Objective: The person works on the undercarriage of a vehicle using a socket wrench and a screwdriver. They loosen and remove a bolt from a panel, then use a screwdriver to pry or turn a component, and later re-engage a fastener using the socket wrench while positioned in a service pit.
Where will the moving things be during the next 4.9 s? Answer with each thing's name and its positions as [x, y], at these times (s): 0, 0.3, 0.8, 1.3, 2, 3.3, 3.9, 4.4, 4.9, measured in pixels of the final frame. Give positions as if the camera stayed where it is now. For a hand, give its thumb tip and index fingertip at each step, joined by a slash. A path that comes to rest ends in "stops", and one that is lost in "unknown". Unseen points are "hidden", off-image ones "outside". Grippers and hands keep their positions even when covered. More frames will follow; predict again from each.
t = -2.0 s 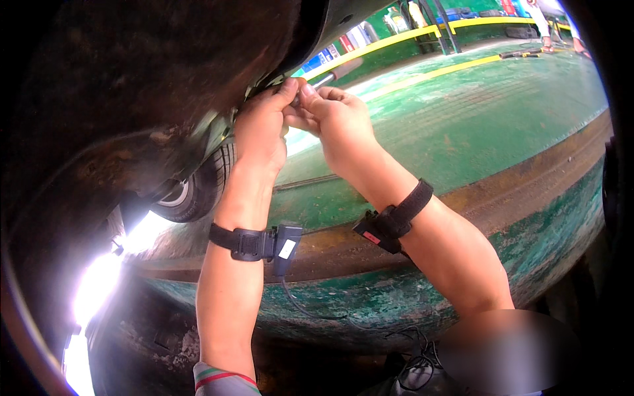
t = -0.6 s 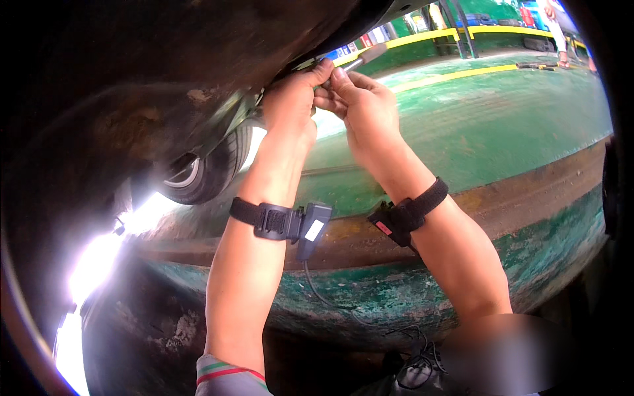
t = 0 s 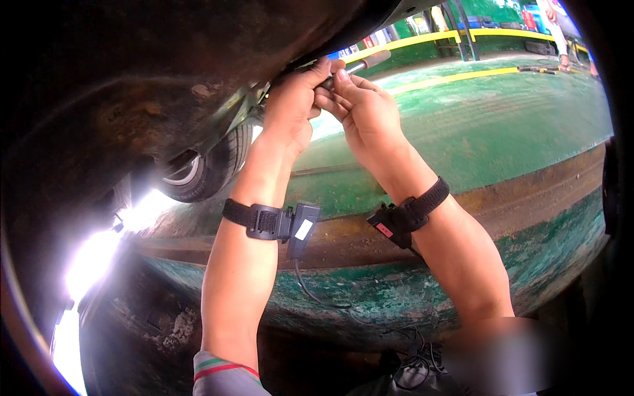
ratchet socket wrench with red-grey handle: [361, 65] [359, 66] [360, 64] [357, 66] [365, 68] [375, 74] [358, 77] [346, 70] [345, 78]
left hand: [324, 59]/[331, 74] [329, 56]/[332, 73] [333, 58]/[334, 71] [337, 62]/[339, 75] [316, 73]/[315, 75] [328, 108]/[323, 69] [325, 106]/[321, 68] [344, 78]/[344, 72] [341, 88]/[329, 77]
right hand: [341, 70]/[328, 78] [340, 69]/[328, 77] [343, 70]/[330, 77] [344, 72]/[329, 77] [340, 72]/[334, 78] [350, 69]/[344, 76] [368, 63]/[345, 72] [364, 63]/[342, 74] [354, 69]/[366, 81]

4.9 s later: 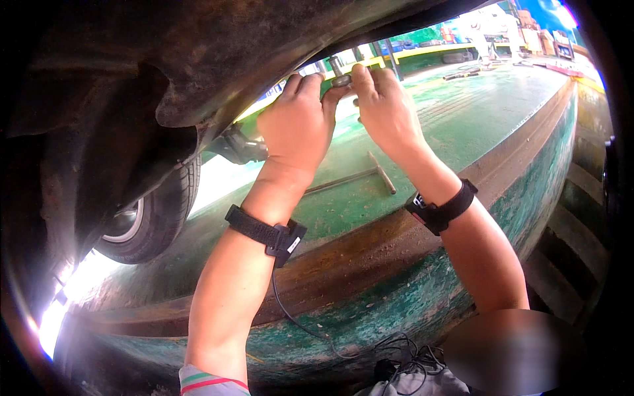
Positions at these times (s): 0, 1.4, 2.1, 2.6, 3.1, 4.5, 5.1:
ratchet socket wrench with red-grey handle: [339, 82] [320, 90] [322, 80] [333, 87] [322, 84] [294, 99] [300, 97]
left hand: [338, 91]/[322, 82] [350, 163]/[316, 125] [229, 351]/[219, 339] [233, 363]/[225, 351] [250, 349]/[237, 333] [321, 71]/[340, 90] [337, 79]/[347, 88]
right hand: [352, 72]/[353, 88] [353, 66]/[339, 76] [351, 65]/[339, 73] [350, 68]/[336, 74] [345, 61]/[337, 69] [332, 63]/[326, 75] [330, 68]/[323, 66]

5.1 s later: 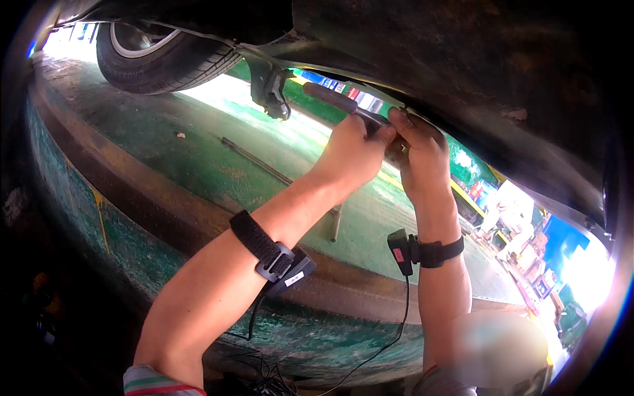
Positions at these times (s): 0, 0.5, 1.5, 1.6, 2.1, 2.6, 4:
ratchet socket wrench with red-grey handle: [355, 108] [354, 134] [253, 158] [252, 156] [287, 122] [348, 104] [392, 108]
left hand: [392, 127]/[388, 140] [390, 144]/[385, 151] [305, 161]/[309, 195] [303, 161]/[307, 194] [332, 131]/[337, 154] [390, 121]/[388, 138] [403, 131]/[387, 126]
right hand: [397, 115]/[393, 109] [405, 125]/[396, 124] [403, 114]/[400, 117] [407, 117]/[396, 116] [407, 115]/[394, 118] [415, 130]/[402, 120] [407, 121]/[397, 112]

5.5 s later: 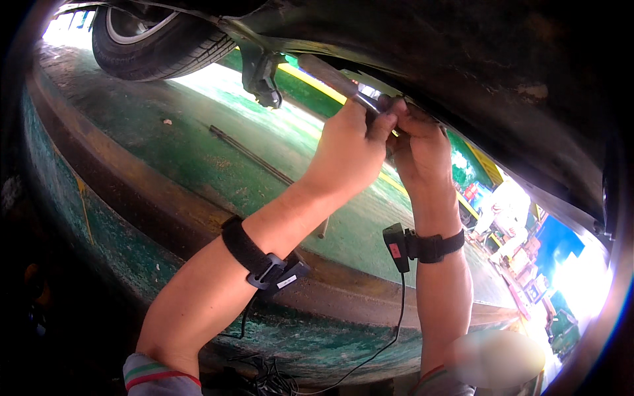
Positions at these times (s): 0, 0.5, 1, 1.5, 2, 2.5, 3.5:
ratchet socket wrench with red-grey handle: [355, 94] [367, 101] [371, 101] [404, 124] [432, 148] [428, 159] [421, 148]
left hand: [390, 114]/[383, 119] [396, 119]/[383, 124] [392, 128]/[378, 130] [377, 136]/[374, 116] [396, 120]/[397, 135] [401, 100]/[405, 122] [396, 102]/[387, 118]
right hand: [401, 103]/[390, 97] [405, 104]/[391, 99] [404, 106]/[393, 99] [434, 155]/[432, 132] [472, 169]/[457, 155] [464, 194]/[459, 175] [406, 123]/[390, 117]

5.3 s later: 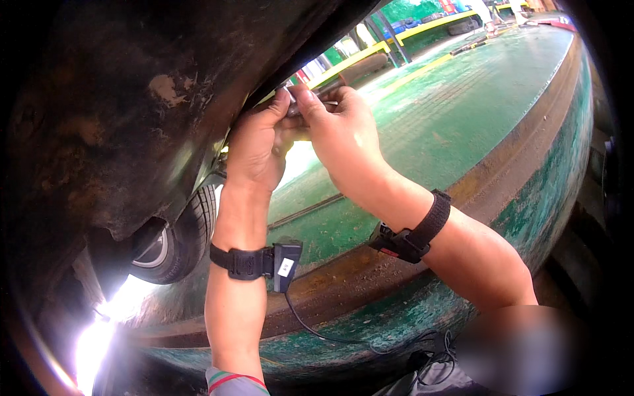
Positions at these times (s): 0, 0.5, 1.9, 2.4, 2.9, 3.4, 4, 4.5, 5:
ratchet socket wrench with red-grey handle: [339, 82] [338, 76] [339, 76] [322, 94] [369, 101] [403, 104] [454, 228] [479, 269] [480, 202]
short dark bolt: hidden hidden hidden hidden [284, 91] [332, 134] [386, 211] [423, 233] [297, 227]
thin metal screw: hidden hidden hidden hidden hidden hidden [368, 269] [418, 276] [396, 222]
left hand: [289, 82]/[303, 91] [286, 79]/[303, 84] [288, 86]/[306, 89] [287, 87]/[300, 91] [278, 91]/[295, 84] [336, 134]/[352, 134] [371, 214]/[387, 211] [404, 241]/[413, 235] [303, 230]/[307, 226]
right hand: [306, 95]/[313, 102] [304, 90]/[311, 102] [306, 90]/[313, 99] [313, 94]/[300, 94] [356, 107]/[345, 121] [387, 112]/[376, 128] [411, 265]/[421, 236] [428, 281]/[430, 272] [432, 213]/[433, 217]

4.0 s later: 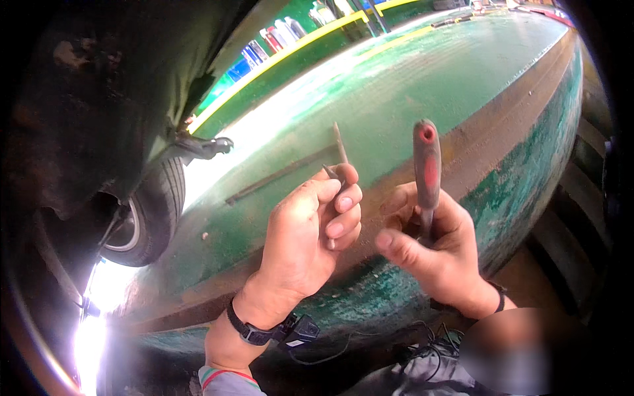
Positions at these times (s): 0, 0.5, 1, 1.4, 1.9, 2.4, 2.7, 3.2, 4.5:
ratchet socket wrench with red-grey handle: [427, 198] [457, 245] [457, 171] [366, 78] [349, 69] [315, 46] [304, 49] [310, 46] [303, 57]
short dark bolt: [333, 174] [385, 202] [259, 198] [252, 193] stops
thin metal screw: [331, 243] [389, 251] [361, 191] [335, 140] [303, 86] [255, 56] [245, 55] [251, 54] [245, 51]
left hand: [332, 181]/[351, 178] [372, 212]/[382, 206] [269, 202]/[274, 198] [257, 155]/[247, 144] [216, 73]/[217, 66] [223, 76]/[229, 76] [239, 99]/[221, 80] [241, 120]/[228, 69] [232, 126]/[236, 73]
right hand: [378, 239]/[389, 207] [400, 256]/[403, 246] [401, 180]/[403, 186] [327, 93]/[329, 107] [306, 79]/[315, 93] [265, 65]/[267, 64] [257, 67]/[259, 68] [258, 57]/[259, 58] [252, 55]/[254, 55]

